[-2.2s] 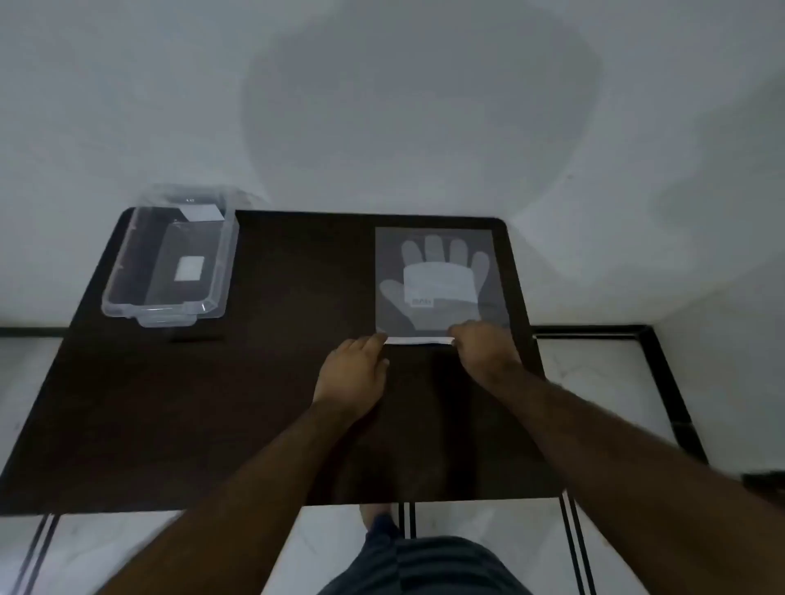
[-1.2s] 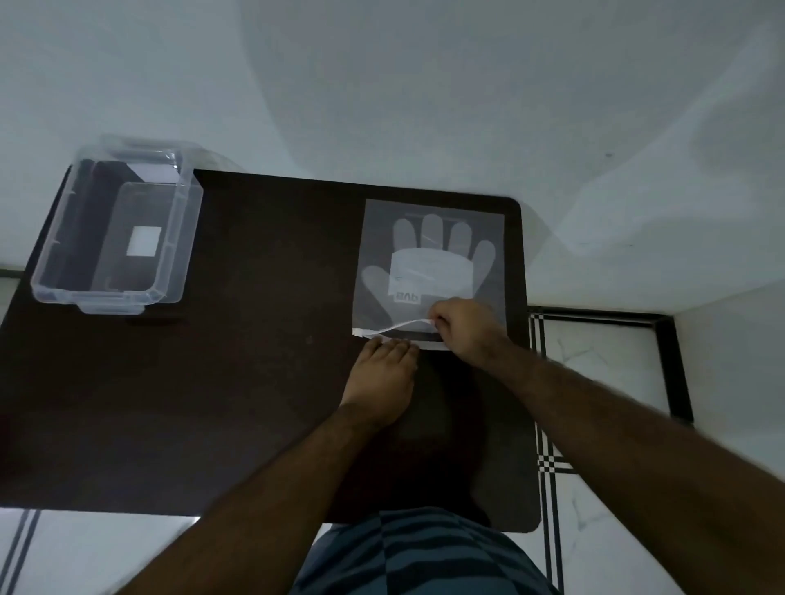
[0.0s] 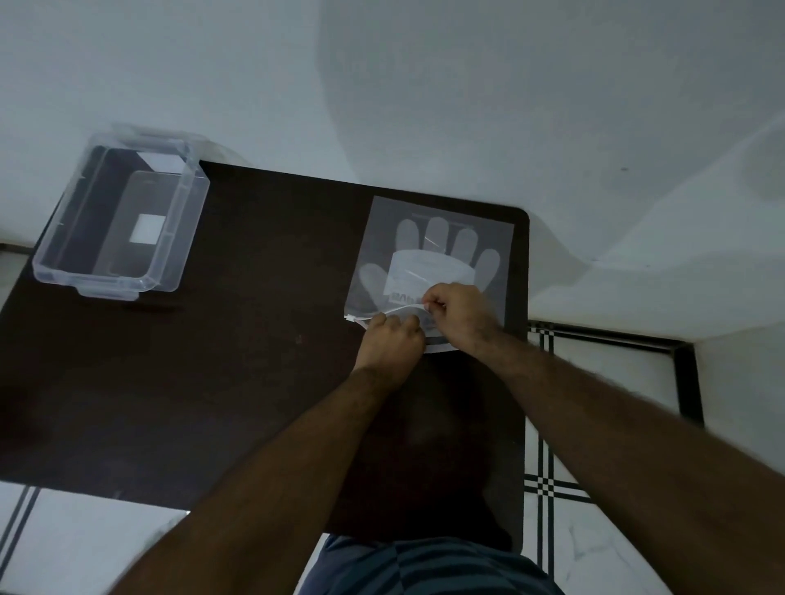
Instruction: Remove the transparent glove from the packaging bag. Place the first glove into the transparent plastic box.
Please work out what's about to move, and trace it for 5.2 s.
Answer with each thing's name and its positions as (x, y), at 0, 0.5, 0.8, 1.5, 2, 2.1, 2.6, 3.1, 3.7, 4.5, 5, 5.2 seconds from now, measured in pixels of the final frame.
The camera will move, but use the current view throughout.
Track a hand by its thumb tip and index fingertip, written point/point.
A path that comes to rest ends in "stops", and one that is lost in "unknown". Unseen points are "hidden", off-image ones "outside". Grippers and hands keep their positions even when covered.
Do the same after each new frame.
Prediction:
clear zip packaging bag: (432, 272) (427, 277) (422, 292) (419, 281) (417, 289) (416, 290) (410, 296) stops
transparent plastic glove: (427, 280) (417, 304) (414, 330) (401, 384) (381, 436) (378, 444) (354, 455) (358, 450) stops
transparent plastic glove: (427, 280) (417, 304) (413, 331) (400, 387) (380, 442) (376, 451) (343, 471) (344, 472) (346, 472) (341, 488) stops
left hand: (414, 339)/(413, 333) (407, 355)/(403, 351) (401, 369)/(396, 369) (380, 443)/(374, 450) (357, 516)/(352, 514) (352, 527)/(346, 524) (315, 542)/(313, 545) (294, 553)/(292, 544) (268, 526)/(273, 538) (303, 521)/(310, 524) (309, 510)/(313, 510) (309, 512)/(313, 508)
right hand: (429, 304)/(426, 305) (427, 310)/(425, 314) (414, 310)/(420, 295) (406, 308)/(412, 269) (394, 342)/(402, 316) (394, 346)/(404, 321) (345, 460)/(363, 394) (326, 524)/(343, 477) (306, 534)/(313, 518) (315, 524)/(320, 520) (321, 521)/(328, 518) (327, 511)/(331, 512)

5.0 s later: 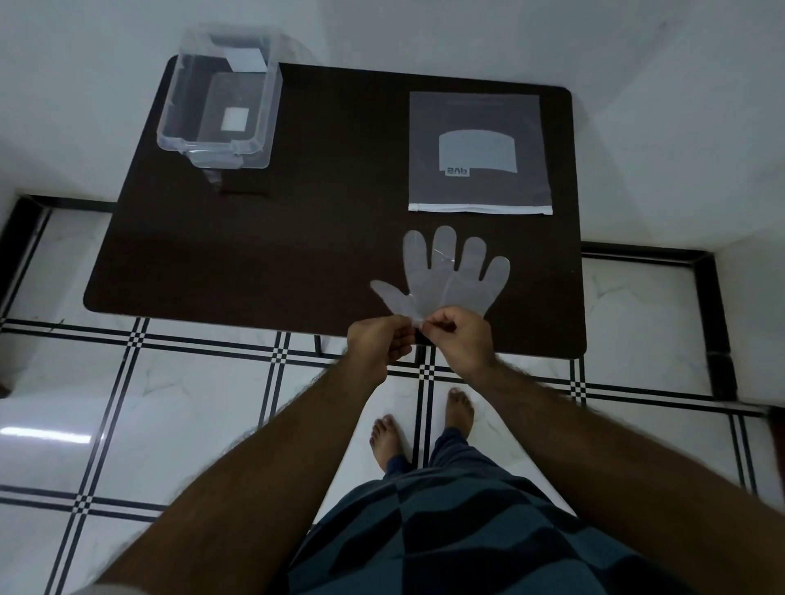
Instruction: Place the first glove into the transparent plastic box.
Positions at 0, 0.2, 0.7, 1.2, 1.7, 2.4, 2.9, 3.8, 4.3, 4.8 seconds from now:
transparent plastic glove: (442, 288) (442, 288) (442, 286) (444, 288) (449, 283) (464, 266) (485, 254) (556, 168) (488, 77) outside
left hand: (408, 322)/(410, 327) (410, 322)/(410, 323) (414, 319)/(414, 318) (410, 330)/(404, 325) (424, 323)/(434, 304) (454, 303)/(457, 284) (463, 335)/(461, 287) (518, 149)/(498, 34) outside outside
right hand: (421, 326)/(426, 326) (425, 319)/(427, 322) (423, 320)/(422, 316) (443, 304)/(442, 304) (462, 287)/(463, 284) (495, 262)/(497, 254) (520, 240)/(523, 232) (537, 103)/(532, 93) (523, 2)/outside outside

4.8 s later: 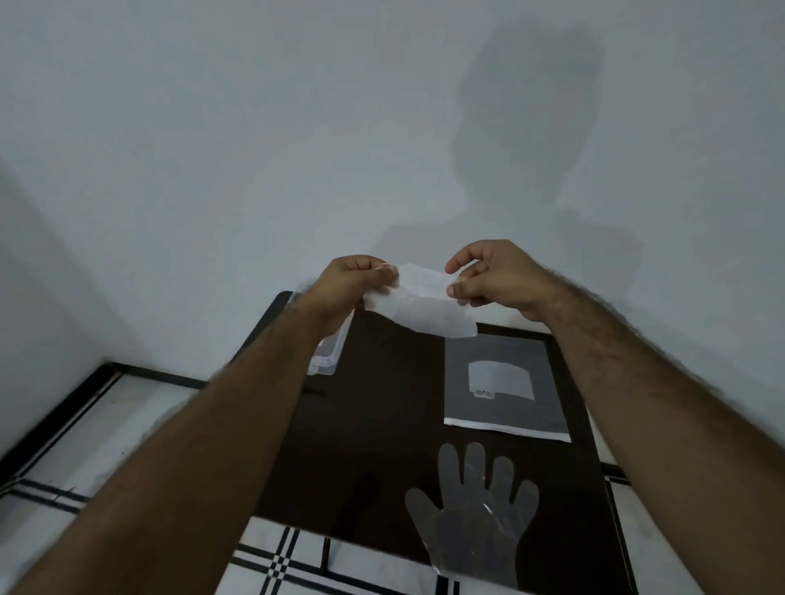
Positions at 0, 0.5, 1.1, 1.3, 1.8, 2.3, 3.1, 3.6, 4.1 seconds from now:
transparent plastic glove: (423, 302) (348, 269) (294, 230) (281, 231) (288, 266) (301, 296) (297, 309) (298, 309) (305, 314)
left hand: (391, 272)/(393, 283) (316, 241)/(317, 244) (288, 199)/(287, 197) (278, 222)/(277, 220) (279, 296)/(282, 291) (284, 339)/(287, 336) (291, 341)/(283, 351) (286, 341)/(277, 342) (294, 350)/(298, 340)
right hand: (452, 295)/(451, 275) (379, 243)/(377, 239) (335, 205)/(336, 203) (329, 227)/(329, 224) (316, 302)/(317, 302) (318, 337)/(319, 340) (318, 349)/(320, 351) (318, 349)/(324, 346) (316, 351)/(314, 346)

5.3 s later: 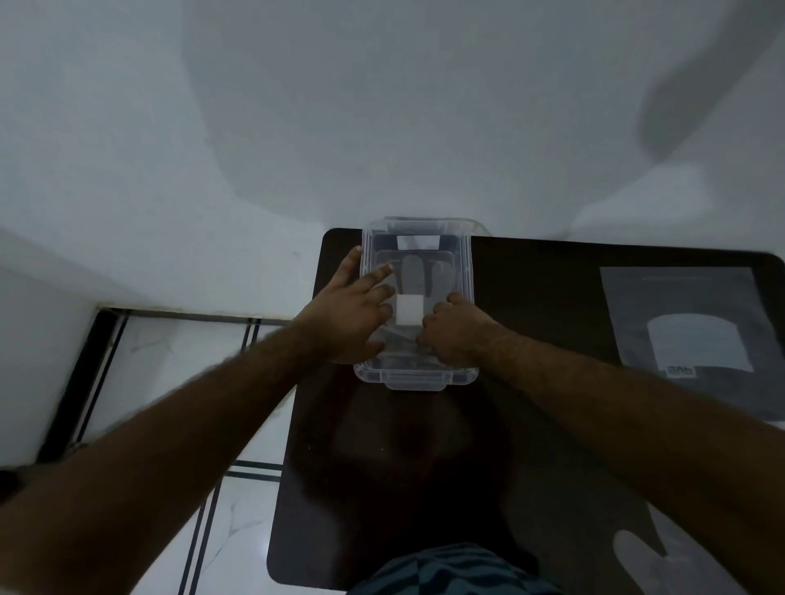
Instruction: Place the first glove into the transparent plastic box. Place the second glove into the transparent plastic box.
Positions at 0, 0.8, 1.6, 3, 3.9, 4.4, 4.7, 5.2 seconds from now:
transparent plastic glove: (677, 566) (677, 566) (677, 566) outside (434, 258) (417, 241) (415, 255) (414, 285)
left hand: (382, 346)/(379, 314) (407, 378)/(378, 353) (564, 533)/(538, 515) (685, 577)/(693, 576) (384, 161)/(387, 164) (372, 233)/(376, 226) (379, 290)/(381, 283) (386, 322)/(384, 320)
right hand: (439, 357)/(422, 339) (427, 354)/(419, 326) (611, 520)/(595, 505) outside/(775, 573) (462, 178)/(460, 192) (464, 234)/(455, 231) (454, 283)/(445, 276) (442, 323)/(436, 322)

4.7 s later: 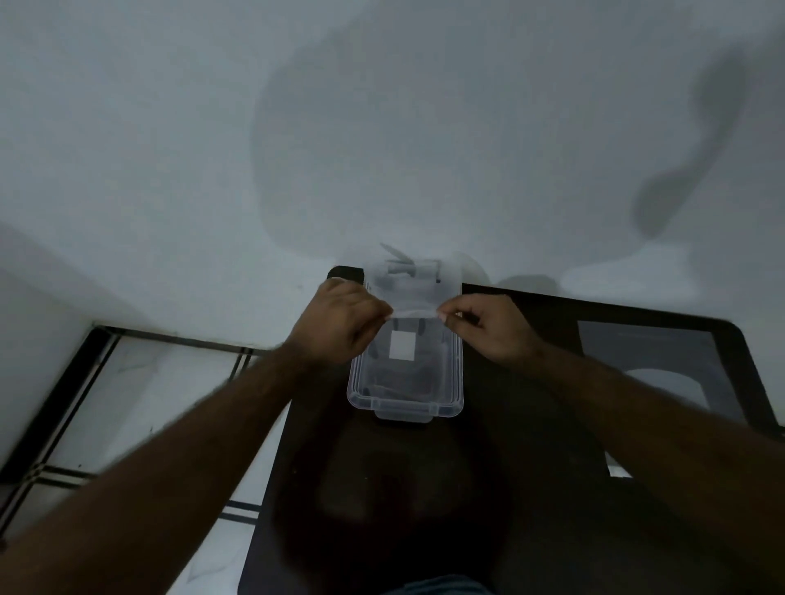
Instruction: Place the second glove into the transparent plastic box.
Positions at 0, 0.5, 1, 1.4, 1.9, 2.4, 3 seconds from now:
transparent plastic glove: (413, 288) (410, 319) (408, 335) stops
left hand: (379, 319)/(381, 313) (381, 351)/(379, 350) (384, 370)/(380, 372) (399, 385)/(385, 383) (411, 407)/(382, 394) (416, 410)/(380, 392) (419, 415)/(388, 399)
right hand: (445, 319)/(438, 312) (433, 356)/(427, 356) (436, 379)/(430, 376) (423, 385)/(426, 374) (401, 345)/(396, 313) (408, 343)/(420, 329) (420, 384)/(422, 360)

